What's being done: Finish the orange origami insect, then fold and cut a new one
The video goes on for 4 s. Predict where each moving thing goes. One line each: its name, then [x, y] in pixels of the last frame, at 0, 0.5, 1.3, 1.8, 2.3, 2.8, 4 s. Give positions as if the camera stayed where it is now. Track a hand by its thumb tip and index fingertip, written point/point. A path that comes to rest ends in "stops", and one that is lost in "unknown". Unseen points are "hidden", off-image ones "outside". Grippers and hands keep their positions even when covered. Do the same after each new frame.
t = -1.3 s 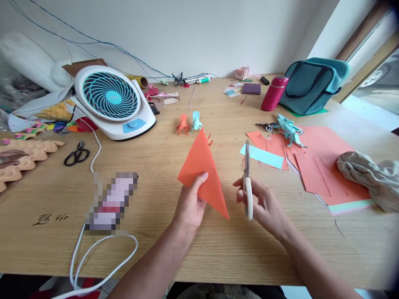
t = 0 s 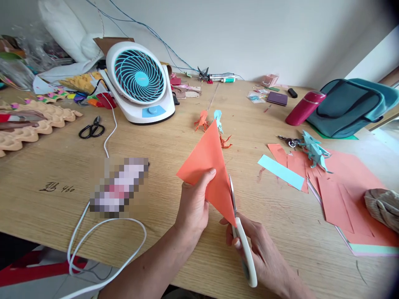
white-handled scissors: [240, 229] [239, 225] [237, 224] [237, 222] [237, 220] [237, 218] [239, 224]
left hand: [216, 168]/[213, 168] [215, 168]/[208, 167] [214, 169]/[205, 165] [216, 169]/[208, 166] [216, 168]/[210, 164] [216, 169]/[209, 167] [220, 173]/[215, 174]
right hand: [229, 237]/[232, 241] [229, 233]/[235, 239] [230, 233]/[240, 239] [231, 230]/[244, 239] [232, 228]/[244, 240] [234, 227]/[246, 239] [233, 228]/[242, 235]

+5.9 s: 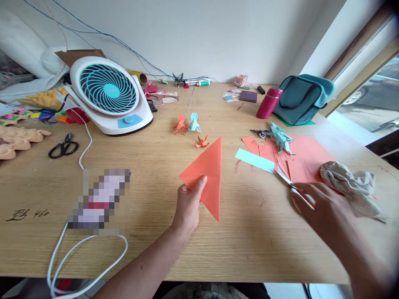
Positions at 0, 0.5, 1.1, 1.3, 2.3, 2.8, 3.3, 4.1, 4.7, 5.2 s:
folded orange paper triangle: [207, 175] [224, 186] [222, 184] [221, 188] [221, 218] [221, 216] [221, 216] [225, 217] [224, 215] [221, 216]
white-handled scissors: [294, 189] [302, 194] stops
left hand: [209, 177]/[207, 181] [224, 189]/[222, 186] [227, 191]/[222, 192] [218, 190]/[218, 191] [226, 254]/[222, 210] [228, 265]/[226, 215] [227, 261]/[225, 214] [213, 214]/[218, 209] [209, 212]/[218, 206] [210, 214]/[219, 205]
right hand: [279, 191]/[278, 188] [231, 185]/[238, 192] [230, 188]/[233, 191] [231, 186]/[239, 196] [234, 236]/[228, 206] [228, 246]/[230, 208] [255, 218]/[256, 194] [245, 203]/[245, 197] [243, 203]/[244, 201] [239, 225]/[228, 214]

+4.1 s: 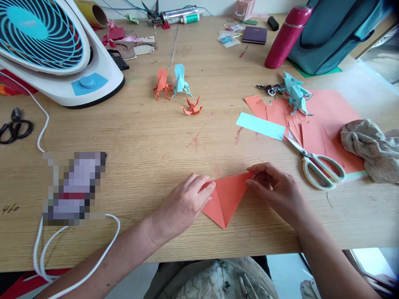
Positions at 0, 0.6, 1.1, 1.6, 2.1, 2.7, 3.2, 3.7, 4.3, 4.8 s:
right hand: [247, 180]/[248, 172] [245, 180]/[247, 177] [241, 206]/[227, 195] [240, 189]/[236, 182] [240, 184]/[240, 187] [240, 197]/[225, 189] [238, 202]/[227, 200] [243, 203]/[232, 204] [242, 204]/[231, 203] [241, 203]/[230, 202]

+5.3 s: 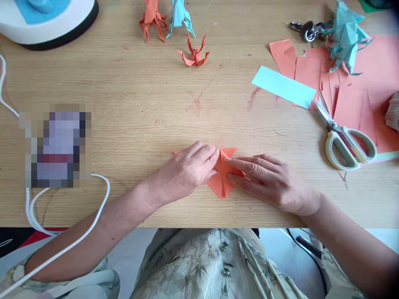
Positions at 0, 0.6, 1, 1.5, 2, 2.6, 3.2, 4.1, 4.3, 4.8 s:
left hand: [213, 170]/[219, 154] [211, 166]/[221, 161] [209, 166]/[224, 160] [209, 166]/[223, 161] [211, 166]/[223, 159] [212, 167]/[227, 157] [209, 167]/[223, 154] [210, 166]/[227, 153] [210, 167]/[226, 154] [210, 165]/[225, 155]
right hand: [244, 179]/[230, 176] [244, 180]/[231, 179] [244, 184]/[230, 182] [242, 194]/[228, 189] [243, 194]/[227, 189] [241, 195]/[226, 190] [242, 195]/[226, 190] [243, 192]/[226, 190] [242, 194]/[227, 192] [249, 197]/[226, 196]

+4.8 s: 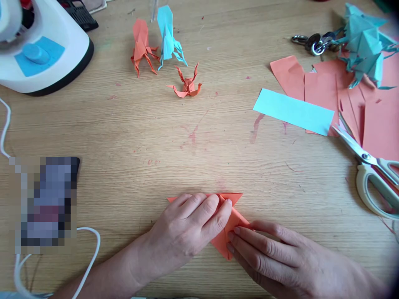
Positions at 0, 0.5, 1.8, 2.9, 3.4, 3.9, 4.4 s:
left hand: [212, 218]/[229, 202] [211, 219]/[223, 201] [223, 227]/[228, 201] [228, 222]/[226, 199] stops
right hand: [264, 276]/[234, 258] [257, 265]/[235, 256] [254, 262]/[235, 252] [254, 265]/[235, 255] [257, 243]/[236, 232] [243, 229]/[229, 209] [257, 236]/[239, 217]

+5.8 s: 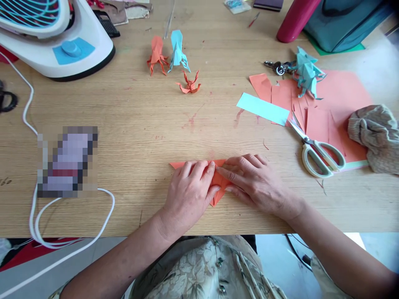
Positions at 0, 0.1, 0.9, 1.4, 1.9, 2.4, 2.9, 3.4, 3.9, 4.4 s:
left hand: [214, 183]/[214, 165] [214, 184]/[214, 165] [214, 183]/[213, 165] [215, 183]/[214, 164] [216, 185]/[213, 164] [215, 185]/[213, 164] [215, 185]/[213, 164] [215, 185]/[213, 163] [218, 189]/[214, 163] [219, 196]/[214, 164]
right hand: [227, 189]/[215, 168] [225, 189]/[215, 167] [211, 198]/[215, 170] [212, 197]/[219, 170] [220, 204]/[228, 176] [219, 202]/[219, 173] [217, 191]/[216, 168] [217, 191]/[216, 166] [233, 205]/[228, 179] [236, 205]/[229, 181]

